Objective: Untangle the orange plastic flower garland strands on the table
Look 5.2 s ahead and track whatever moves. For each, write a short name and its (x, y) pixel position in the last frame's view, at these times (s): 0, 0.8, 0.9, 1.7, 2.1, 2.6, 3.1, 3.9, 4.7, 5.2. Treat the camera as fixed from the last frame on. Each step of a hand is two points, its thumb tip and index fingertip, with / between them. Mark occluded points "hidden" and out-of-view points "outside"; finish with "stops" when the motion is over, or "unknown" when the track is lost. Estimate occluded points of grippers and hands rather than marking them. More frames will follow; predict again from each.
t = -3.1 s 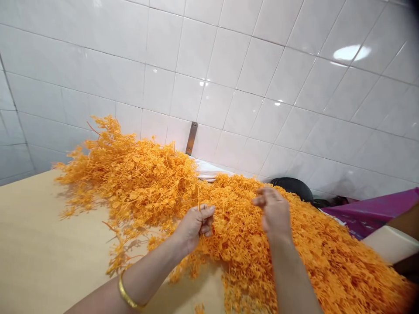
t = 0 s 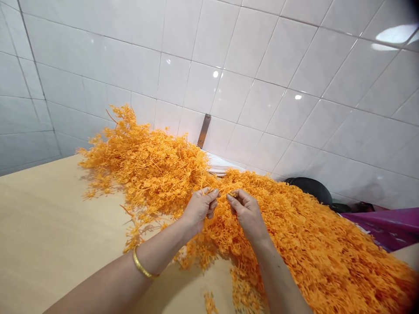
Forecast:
orange plastic flower strand: (221, 199) (202, 198) (204, 198) (204, 196) (202, 200) (221, 202) (219, 197) (219, 201) (223, 211) (225, 213)
left hand: (222, 191)/(217, 198) (202, 168)/(214, 173) (201, 167)/(214, 172) (193, 163)/(207, 166) (192, 168)/(212, 175) (221, 186)/(225, 186) (220, 184)/(223, 188) (229, 204)/(225, 198) (232, 204)/(226, 205) (230, 205)/(225, 207)
right hand: (228, 195)/(230, 203) (226, 205)/(224, 196) (201, 225)/(202, 201) (242, 191)/(237, 189) (202, 216)/(202, 204) (224, 199)/(220, 201) (222, 201)/(220, 193) (224, 197)/(223, 200) (227, 193)/(225, 197) (227, 194)/(227, 202)

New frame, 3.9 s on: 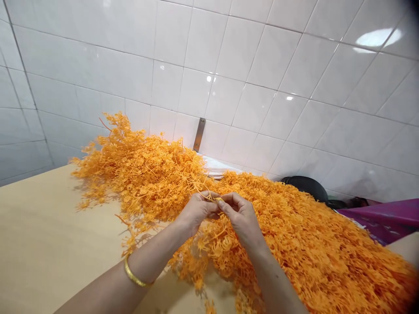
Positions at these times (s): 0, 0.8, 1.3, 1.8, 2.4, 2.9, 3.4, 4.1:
orange plastic flower strand: (216, 205) (220, 215) (223, 217) (220, 217) (216, 209) (224, 212) (227, 208) (213, 216)
left hand: (226, 208)/(222, 201) (229, 207)/(223, 209) (227, 209)/(222, 211) (225, 205)/(221, 205) (221, 207)/(218, 198) (225, 207)/(219, 208) (227, 206)/(222, 211) (211, 200)/(215, 203)
right hand: (220, 201)/(220, 204) (224, 197)/(222, 201) (224, 197)/(223, 206) (256, 195)/(257, 190) (221, 208)/(223, 214) (228, 199)/(230, 207) (235, 195)/(241, 202) (271, 189)/(274, 192)

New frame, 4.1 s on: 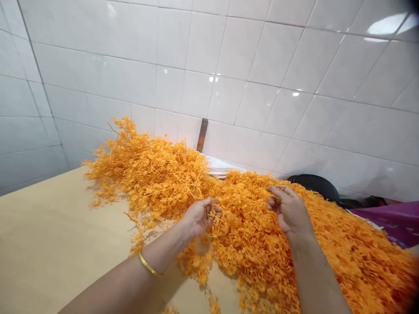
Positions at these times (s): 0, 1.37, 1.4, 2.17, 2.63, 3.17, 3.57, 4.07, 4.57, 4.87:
orange plastic flower strand: (216, 215) (218, 210) (216, 210) (213, 209) (225, 218) (220, 208) (227, 209) (230, 215) (233, 217) (225, 203)
left hand: (214, 199)/(218, 201) (216, 203)/(216, 198) (216, 204)/(216, 198) (211, 200)/(208, 192) (219, 211)/(217, 205) (222, 198)/(221, 202) (231, 211)/(226, 216) (232, 206)/(226, 212) (234, 206)/(225, 215) (225, 196)/(215, 203)
right hand: (273, 187)/(277, 190) (218, 208)/(218, 212) (217, 208)/(216, 211) (211, 217)/(214, 215) (233, 237)/(237, 236) (251, 196)/(244, 192) (231, 203)/(236, 213) (236, 191)/(239, 203) (282, 183)/(284, 194) (258, 189)/(257, 188)

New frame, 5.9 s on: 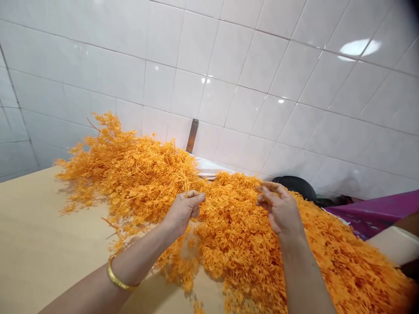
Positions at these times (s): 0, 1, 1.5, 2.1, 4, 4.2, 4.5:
orange plastic flower strand: (198, 195) (197, 194) (203, 204) (204, 209) hidden hidden hidden
left hand: (207, 192)/(196, 200) (205, 193)/(195, 201) (208, 197)/(198, 204) (212, 211)/(202, 218) unknown
right hand: (267, 186)/(267, 186) (249, 194)/(249, 194) (208, 208)/(212, 220) (251, 205)/(253, 200) (236, 205)/(235, 205) (230, 207)/(230, 207) (216, 213)/(216, 211)

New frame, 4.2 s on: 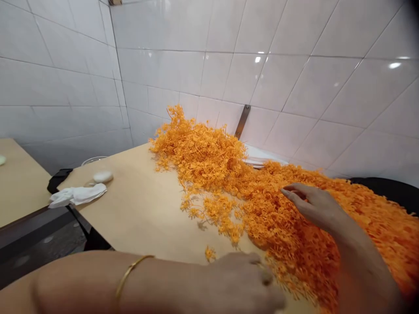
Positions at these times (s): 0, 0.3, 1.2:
loose orange plastic flower sprigs: (194, 202) (194, 202) (203, 206)
left hand: outside/(265, 313) (213, 256)/(222, 237) (203, 201)/(205, 201)
right hand: (284, 190)/(282, 192) (268, 191)/(266, 191) (235, 204)/(230, 202)

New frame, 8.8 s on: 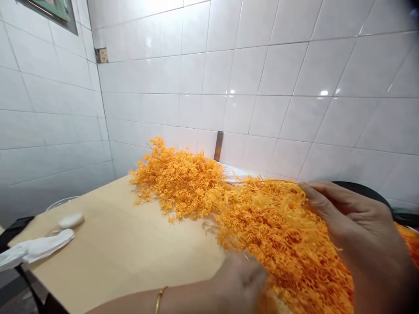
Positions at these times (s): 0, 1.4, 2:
loose orange plastic flower sprigs: (265, 240) (219, 231) (263, 219)
left hand: (257, 257)/(257, 273) (209, 193)/(220, 208) (211, 205)/(211, 189)
right hand: (301, 191)/(295, 193) (215, 216)/(219, 202) (264, 197)/(263, 185)

